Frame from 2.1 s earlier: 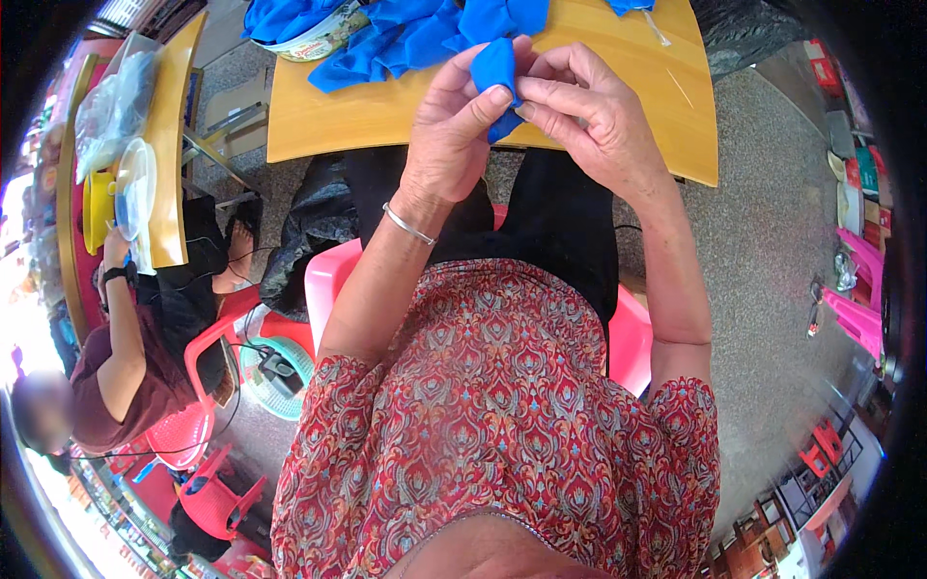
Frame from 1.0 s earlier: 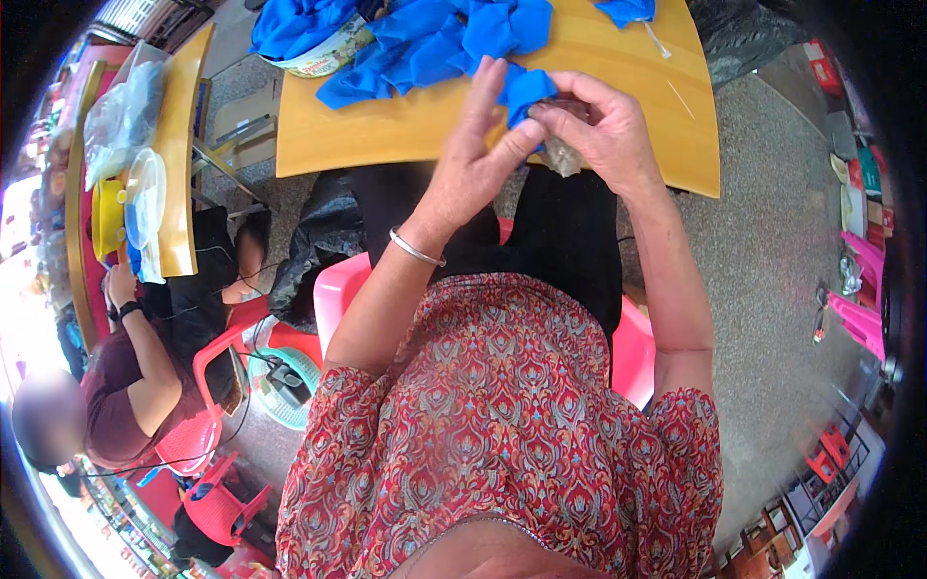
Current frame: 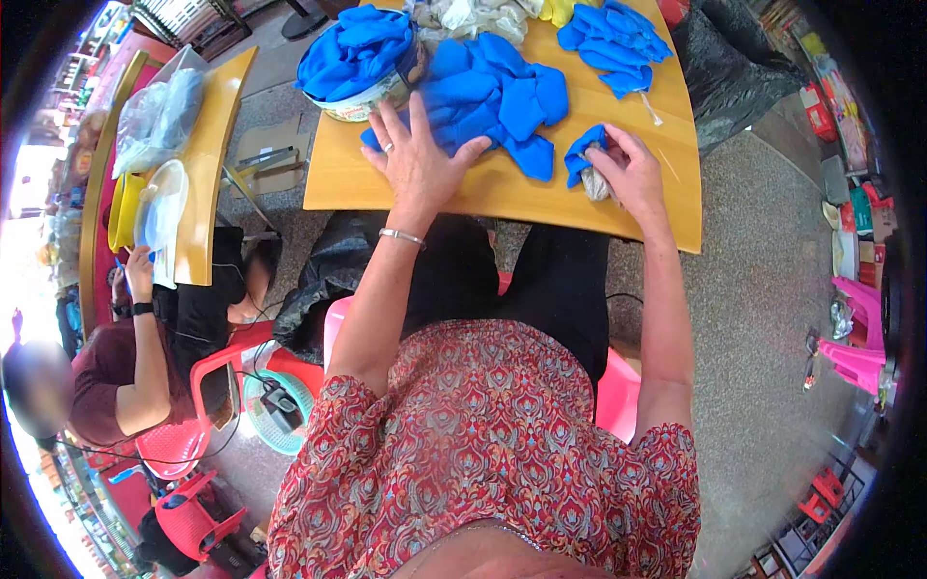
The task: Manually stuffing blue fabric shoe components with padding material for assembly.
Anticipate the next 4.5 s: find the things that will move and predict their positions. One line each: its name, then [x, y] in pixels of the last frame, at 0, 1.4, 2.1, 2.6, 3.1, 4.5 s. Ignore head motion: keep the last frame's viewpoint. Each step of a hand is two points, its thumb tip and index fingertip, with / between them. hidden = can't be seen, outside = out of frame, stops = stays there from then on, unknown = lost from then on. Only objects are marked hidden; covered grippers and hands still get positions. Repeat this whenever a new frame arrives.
bunch of blue fabric pieces: [485, 98] [513, 14] [549, 14] [546, 22] [554, 17] hidden
left hand: [484, 146]/[411, 96] [507, 29]/[507, 5] outside outside [545, 88]/[546, 74] [569, 189]/[574, 184]
right hand: [594, 150]/[606, 129] [528, 34]/[524, 12] [542, 3]/outside [536, 3]/outside [624, 55]/[628, 39] [578, 151]/[588, 144]

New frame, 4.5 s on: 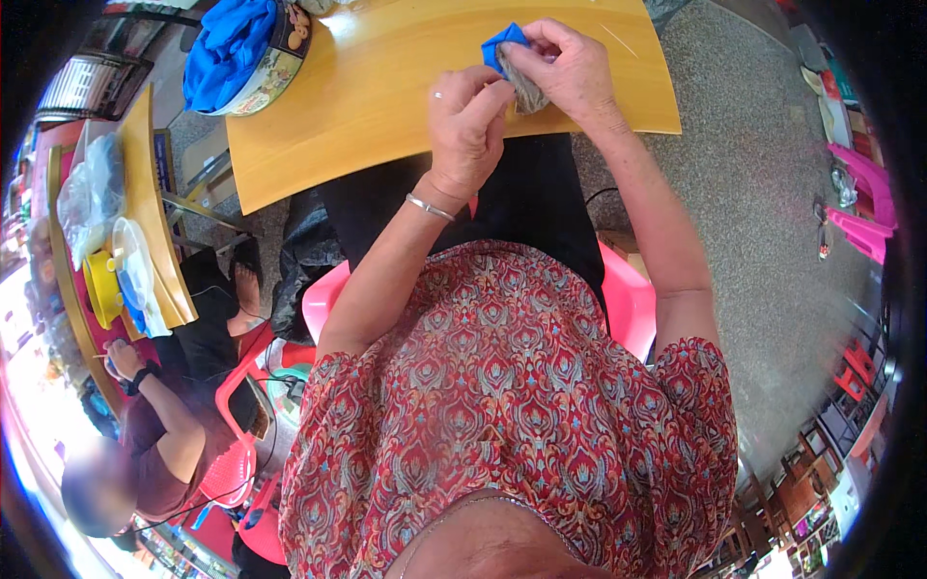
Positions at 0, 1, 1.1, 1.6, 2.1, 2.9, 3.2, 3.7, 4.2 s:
small blue fabric pouch: [501, 45] [476, 80] [477, 83] [486, 71] [498, 90] [485, 95] [482, 75] [439, 81] [450, 116]
clear plastic padding packet: [526, 83] [508, 89] [507, 91] [503, 90] [531, 86] [522, 95] [517, 86] [554, 109] [502, 102]
left hand: [506, 95]/[508, 89] [461, 73]/[452, 71] [459, 77]/[448, 76] [481, 81]/[469, 81] [486, 89]/[486, 80] [456, 85]/[468, 78] [486, 114]/[463, 96] [372, 86]/[378, 78] [394, 91]/[414, 78]
right hand: [506, 50]/[516, 39] [507, 106]/[483, 68] [509, 107]/[483, 75] [507, 88]/[500, 65] [516, 90]/[501, 49] [507, 86]/[501, 46] [504, 74]/[502, 36] [542, 68]/[500, 58] [477, 126]/[475, 57]

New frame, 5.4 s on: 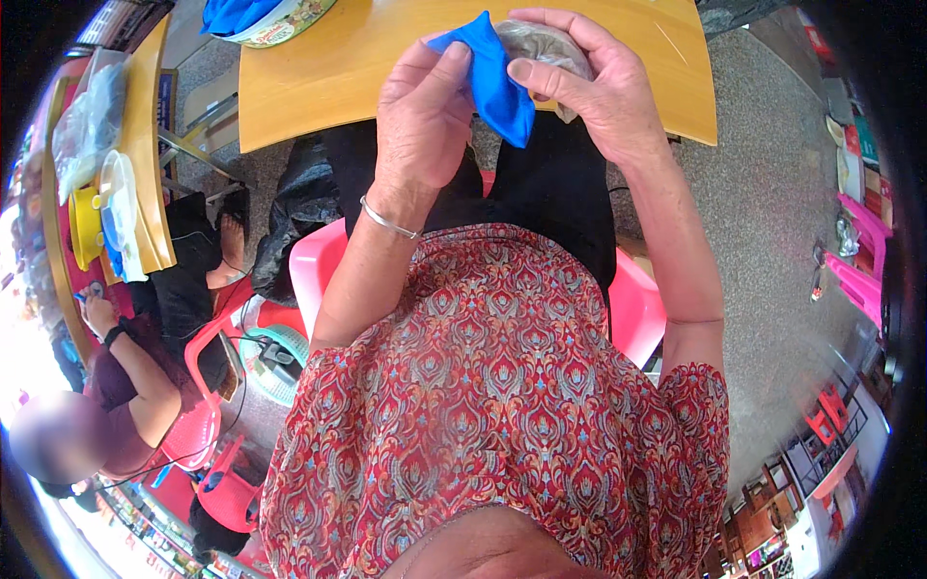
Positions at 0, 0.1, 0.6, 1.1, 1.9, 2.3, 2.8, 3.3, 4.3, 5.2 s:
small blue fabric pouch: [492, 78] [486, 75] [497, 97] [505, 76] [496, 66] [479, 58] [469, 66] [497, 101] [482, 81] [505, 70]
clear plastic padding packet: [549, 58] [549, 58] [536, 59] [560, 50] [569, 53] [550, 51] [576, 53] [553, 68] [549, 64] [566, 61]
left hand: [448, 46]/[466, 31] [449, 46]/[463, 35] [456, 51]/[481, 44] [476, 72]/[500, 62] [452, 58]/[478, 56] [446, 58]/[467, 57] [430, 48]/[465, 55] [461, 57]/[511, 90] [456, 75]/[486, 69] [484, 78]/[469, 71]
right hand: [520, 61]/[520, 20] [517, 62]/[521, 27] [518, 66]/[508, 30] [530, 50]/[533, 12] [541, 57]/[547, 22] [523, 63]/[529, 22] [550, 56]/[554, 25] [530, 83]/[523, 44] [516, 73]/[523, 30] [534, 58]/[534, 40]

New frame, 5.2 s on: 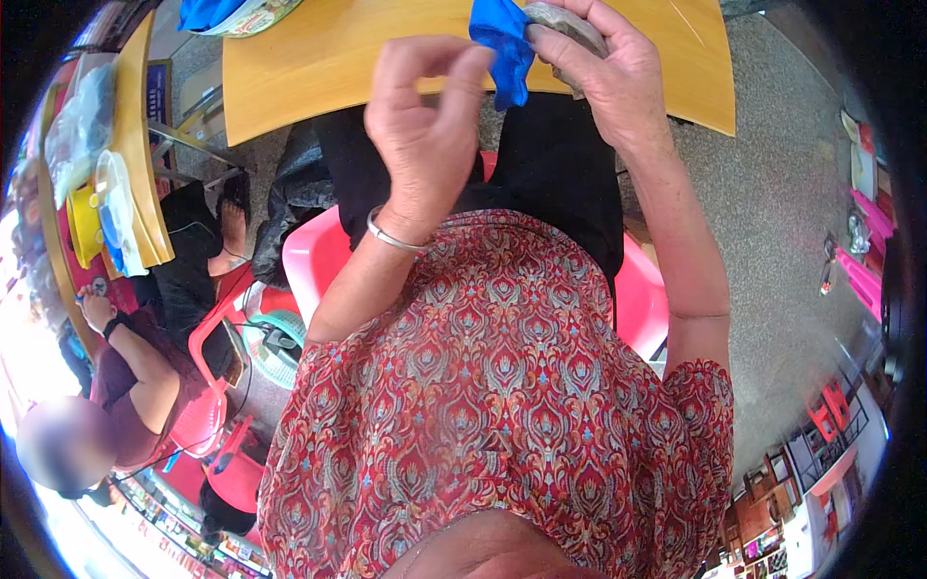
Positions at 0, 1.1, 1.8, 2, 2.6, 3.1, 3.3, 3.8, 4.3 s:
small blue fabric pouch: [503, 48] [492, 24] [509, 31] [514, 31] [485, 17] [515, 35] [526, 35] [532, 37] [546, 33]
clear plastic padding packet: [571, 38] [546, 60] [567, 46] [573, 49] [545, 64] [571, 66] [573, 66] [571, 77] [570, 86]
left hand: [478, 57]/[461, 50] [495, 50]/[489, 46] [512, 65]/[498, 61] [526, 70]/[520, 63] [506, 64]/[493, 57] [524, 83]/[519, 70] [521, 69]/[514, 58] [523, 54]/[505, 36] [544, 56]/[532, 44]
right hand: [534, 35]/[534, 15] [536, 55]/[518, 25] [546, 44]/[546, 19] [557, 36]/[559, 14] [535, 61]/[529, 29] [539, 52]/[543, 16] [542, 47]/[550, 16] [546, 47]/[541, 27] [549, 48]/[544, 26]

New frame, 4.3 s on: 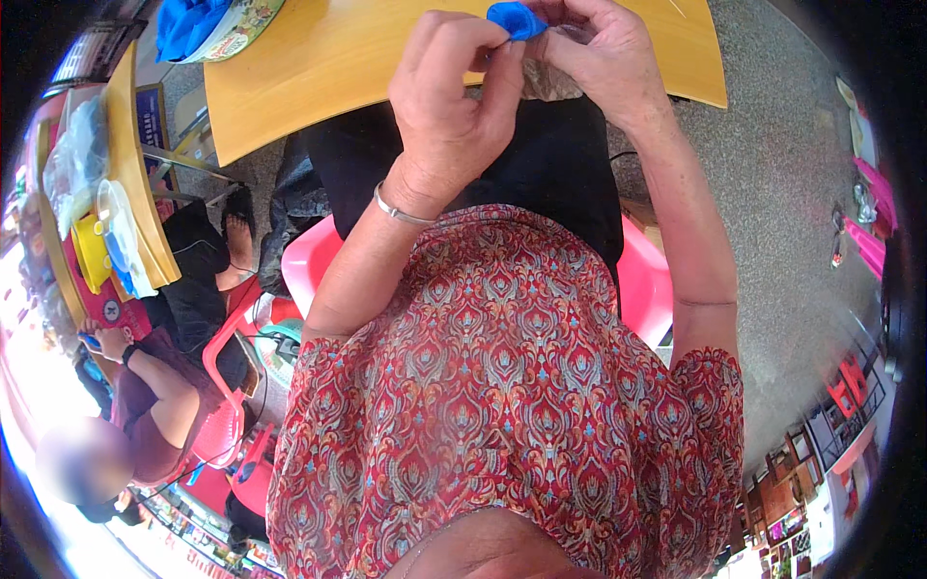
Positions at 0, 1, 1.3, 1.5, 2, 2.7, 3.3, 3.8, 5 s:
small blue fabric pouch: [516, 22] [463, 63] [456, 67] [482, 64] [459, 62] [459, 58] [465, 39] [473, 54] [481, 57]
clear plastic padding packet: [549, 74] [514, 55] [500, 54] [518, 54] [514, 83] [504, 85] [508, 60] [509, 61] [526, 47]
left hand: [516, 45]/[501, 34] [435, 36]/[496, 28] [414, 42]/[473, 22] [431, 40]/[490, 23] [415, 34]/[466, 16] [471, 70]/[489, 35] [465, 64]/[462, 42] [456, 71]/[469, 72] [470, 40]/[462, 33]
right hand: [523, 37]/[515, 15] [494, 59]/[501, 26] [498, 95]/[478, 28] [519, 86]/[502, 30] [499, 85]/[478, 57] [490, 84]/[464, 47] [493, 87]/[487, 8] [503, 71]/[499, 20] [507, 61]/[498, 16]

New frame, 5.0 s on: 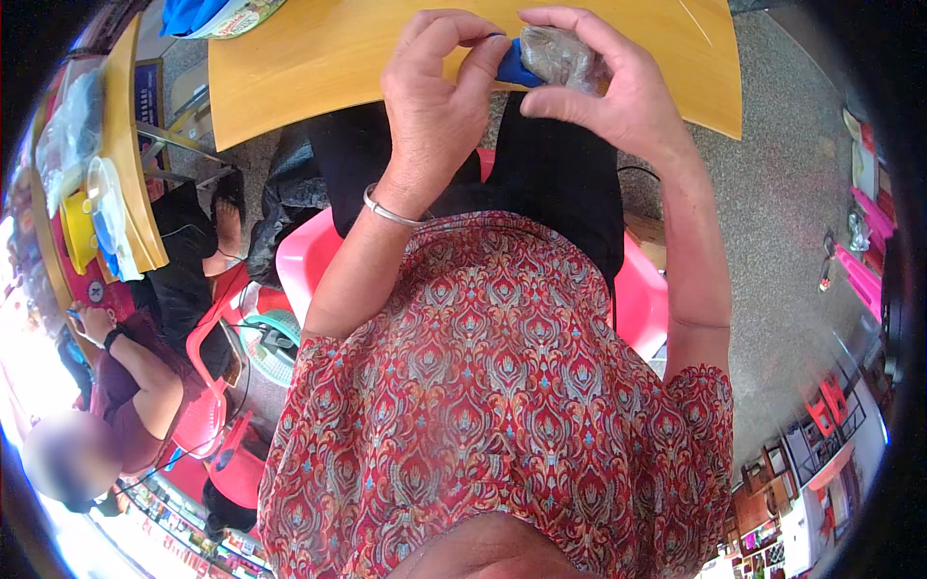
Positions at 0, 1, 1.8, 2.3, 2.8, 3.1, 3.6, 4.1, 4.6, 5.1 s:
small blue fabric pouch: [513, 64] [495, 63] [507, 88] [497, 40] [492, 36] [506, 24] [518, 20] [529, 26] [486, 2] [493, 20]
clear plastic padding packet: [561, 59] [535, 74] [534, 85] [564, 83] [557, 63] [561, 58] [571, 55] [591, 50] [545, 46] [560, 91]
left hand: [504, 45]/[497, 36] [484, 47]/[481, 38] [509, 60]/[509, 49] [483, 41]/[508, 13] [497, 60]/[483, 30] [515, 65]/[498, 52] [531, 57]/[516, 47] [546, 71]/[537, 66] [505, 42]/[498, 40] [522, 74]/[509, 69]
right hand: [539, 72]/[535, 24] [521, 84]/[512, 57] [537, 103]/[521, 68] [552, 72]/[518, 42] [535, 66]/[523, 27] [543, 52]/[534, 18] [556, 44]/[545, 16] [565, 47]/[572, 20] [553, 70]/[539, 18] [551, 77]/[527, 41]

